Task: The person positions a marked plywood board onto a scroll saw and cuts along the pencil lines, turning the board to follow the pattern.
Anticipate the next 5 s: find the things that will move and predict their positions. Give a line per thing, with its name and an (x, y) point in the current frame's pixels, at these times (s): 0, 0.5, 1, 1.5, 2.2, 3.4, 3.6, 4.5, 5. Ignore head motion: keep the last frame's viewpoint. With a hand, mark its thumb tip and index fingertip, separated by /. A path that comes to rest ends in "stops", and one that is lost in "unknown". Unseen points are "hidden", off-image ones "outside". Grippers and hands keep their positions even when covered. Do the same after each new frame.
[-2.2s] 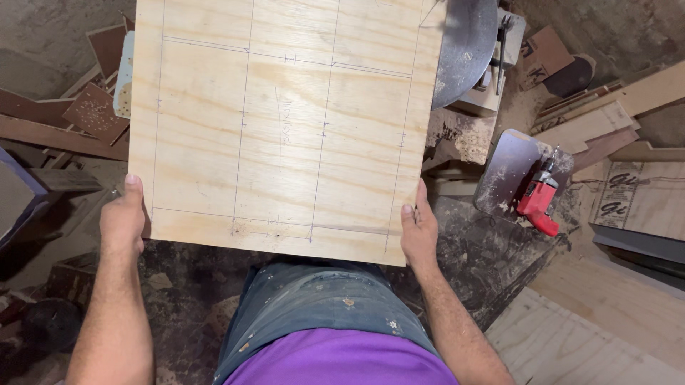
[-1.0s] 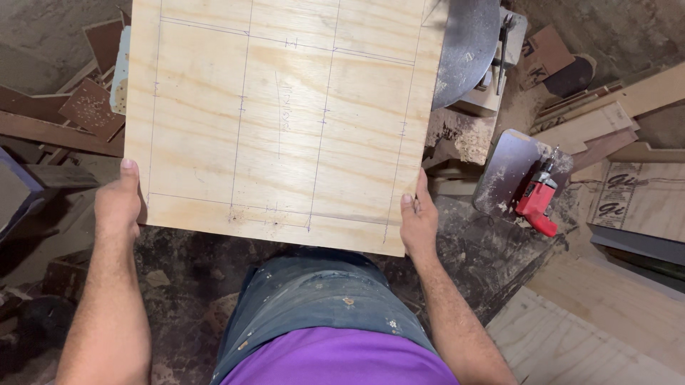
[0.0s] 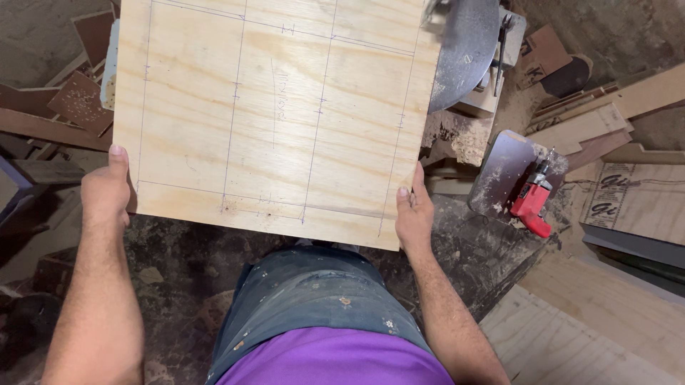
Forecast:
marked plywood board: (280, 91) (280, 88) (281, 87) (283, 84) (282, 83) (292, 81) (294, 84) (311, 100) (328, 99)
left hand: (118, 147)/(126, 174) (116, 145)/(127, 170) (119, 140)/(131, 165) (116, 137)/(130, 159) (119, 142)/(129, 162) (162, 176)/(173, 189) (177, 179)/(186, 190) (283, 250)/(280, 263) (332, 257)/(333, 260)
right hand: (402, 189)/(417, 164) (403, 187)/(418, 162) (405, 185)/(420, 160) (404, 183)/(420, 159) (406, 179)/(422, 154) (424, 160)/(434, 139) (428, 155)/(439, 135) (410, 209)/(463, 198) (391, 238)/(376, 235)

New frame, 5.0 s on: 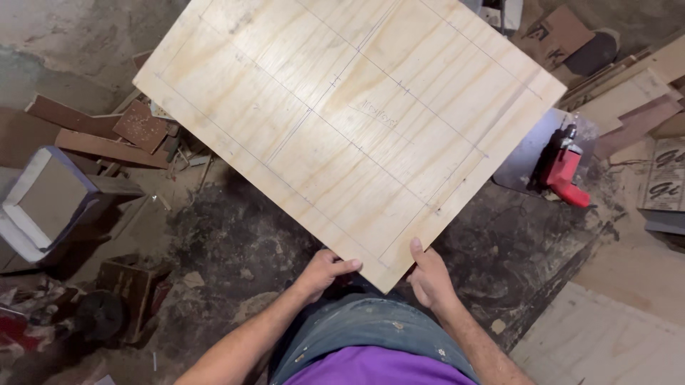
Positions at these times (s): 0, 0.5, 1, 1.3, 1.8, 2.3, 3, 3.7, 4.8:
marked plywood board: (345, 102) (376, 107) (387, 118) (388, 121) (391, 125) (394, 124) (397, 122) (397, 120) (396, 114)
left hand: (357, 261)/(359, 263) (351, 243)/(349, 240) (214, 176)/(228, 186) (213, 176)/(226, 189) (220, 184)/(230, 194) (222, 183)/(233, 194) (224, 183)/(235, 193) stops
right hand: (417, 239)/(402, 237) (514, 216)/(493, 226) (554, 212)/(540, 228) (554, 217)/(538, 231) (556, 212)/(543, 227) (562, 211)/(546, 221) (567, 206)/(553, 221) (568, 204)/(556, 222) (570, 195)/(557, 213)

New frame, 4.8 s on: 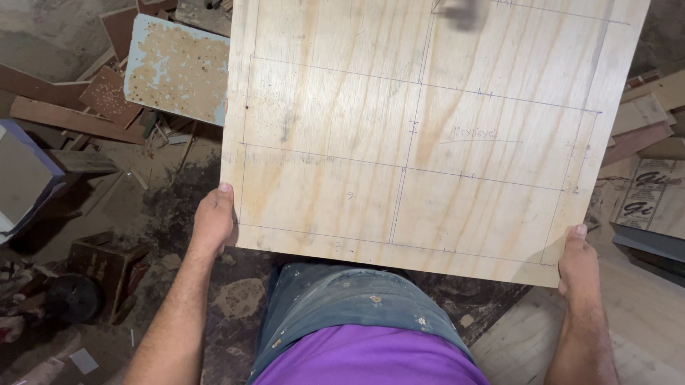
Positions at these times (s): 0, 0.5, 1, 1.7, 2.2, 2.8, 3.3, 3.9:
marked plywood board: (418, 126) (419, 125) (420, 121) (422, 118) (423, 114) (426, 112) (424, 102) (422, 101)
left hand: (225, 184)/(234, 191) (226, 182)/(235, 190) (225, 179)/(235, 186) (225, 171)/(235, 181) (225, 165)/(235, 180) (224, 156)/(232, 169) stops
right hand: (581, 227)/(561, 238) (584, 222)/(562, 229) (586, 215)/(566, 225) (586, 213)/(562, 223) (584, 217)/(559, 226) (585, 219)/(561, 227) (589, 206)/(563, 219) (591, 203)/(565, 215)

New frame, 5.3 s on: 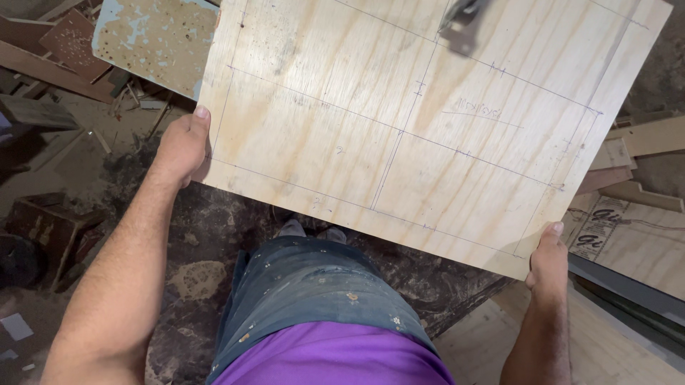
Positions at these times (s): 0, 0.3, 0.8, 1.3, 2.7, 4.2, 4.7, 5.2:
marked plywood board: (420, 95) (420, 91) (424, 91) (422, 94) (414, 103) (413, 85) (420, 83) (417, 80)
left hand: (202, 107)/(208, 126) (200, 103)/(206, 120) (200, 84)/(207, 103) (199, 20)/(186, 35) outside (209, 94)/(208, 111) (218, 90)/(214, 106) (217, 96)/(215, 110)
right hand: (559, 224)/(535, 233) (560, 219)/(533, 226) (553, 222)/(528, 223) (511, 253)/(485, 247) (454, 276)/(421, 266) (527, 210)/(523, 212) (535, 207)/(529, 206) (538, 201)/(530, 202)

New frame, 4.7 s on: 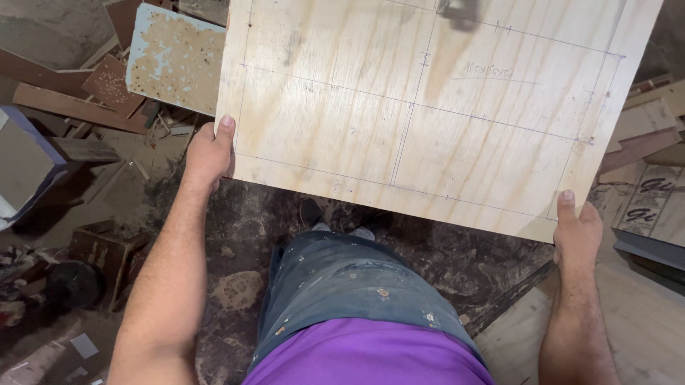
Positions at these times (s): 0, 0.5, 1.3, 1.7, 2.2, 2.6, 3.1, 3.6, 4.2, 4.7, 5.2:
marked plywood board: (424, 81) (420, 78) (423, 79) (421, 77) (421, 74) (423, 74) (421, 73) (422, 75) (423, 72) (419, 67) (417, 82)
left hand: (228, 118)/(227, 133) (227, 123)/(228, 137) (231, 123)/(231, 136) (229, 122)/(228, 134) (231, 121)/(232, 134) (233, 118)/(230, 130) (231, 109)/(226, 120) (232, 104)/(229, 118) (229, 97)/(230, 109) (229, 97)/(228, 111) (218, 116)/(218, 128)
right hand: (567, 193)/(561, 193) (569, 186)/(561, 188) (571, 187)/(563, 188) (572, 183)/(564, 186) (574, 179)/(561, 185) (575, 179)/(566, 182) (571, 179)/(562, 183) (568, 179)/(561, 179) (574, 169)/(565, 174) (571, 160)/(566, 170) (554, 204)/(546, 209)

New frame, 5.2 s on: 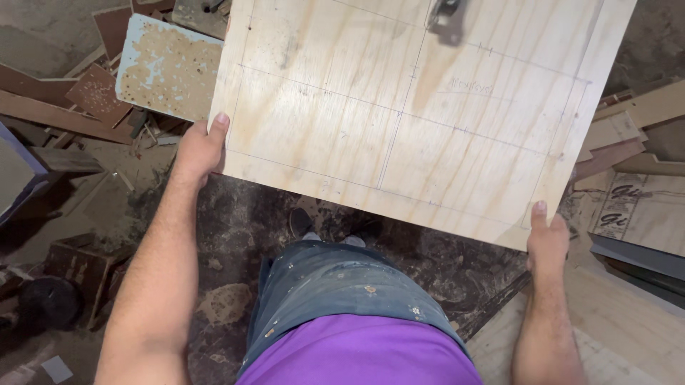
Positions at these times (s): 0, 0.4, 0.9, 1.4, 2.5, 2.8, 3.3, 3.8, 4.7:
marked plywood board: (413, 88) (410, 82) (413, 84) (398, 101) (373, 91) (336, 70) (315, 51) (307, 37) (282, 130)
left hand: (223, 117)/(220, 129) (207, 52)/(189, 66) (214, 63)/(198, 72) (213, 159)/(213, 171) (229, 190)/(238, 198) (314, 215)/(319, 204) (208, 156)/(205, 151) (170, 122)/(168, 116) (127, 208)/(138, 215)
right hand: (541, 205)/(534, 209) (495, 235)/(487, 243) (499, 237)/(484, 244) (530, 223)/(521, 230) (462, 257)/(439, 252) (376, 237)/(352, 237) (471, 195)/(478, 193) (431, 187)/(428, 186) (392, 294)/(388, 292)

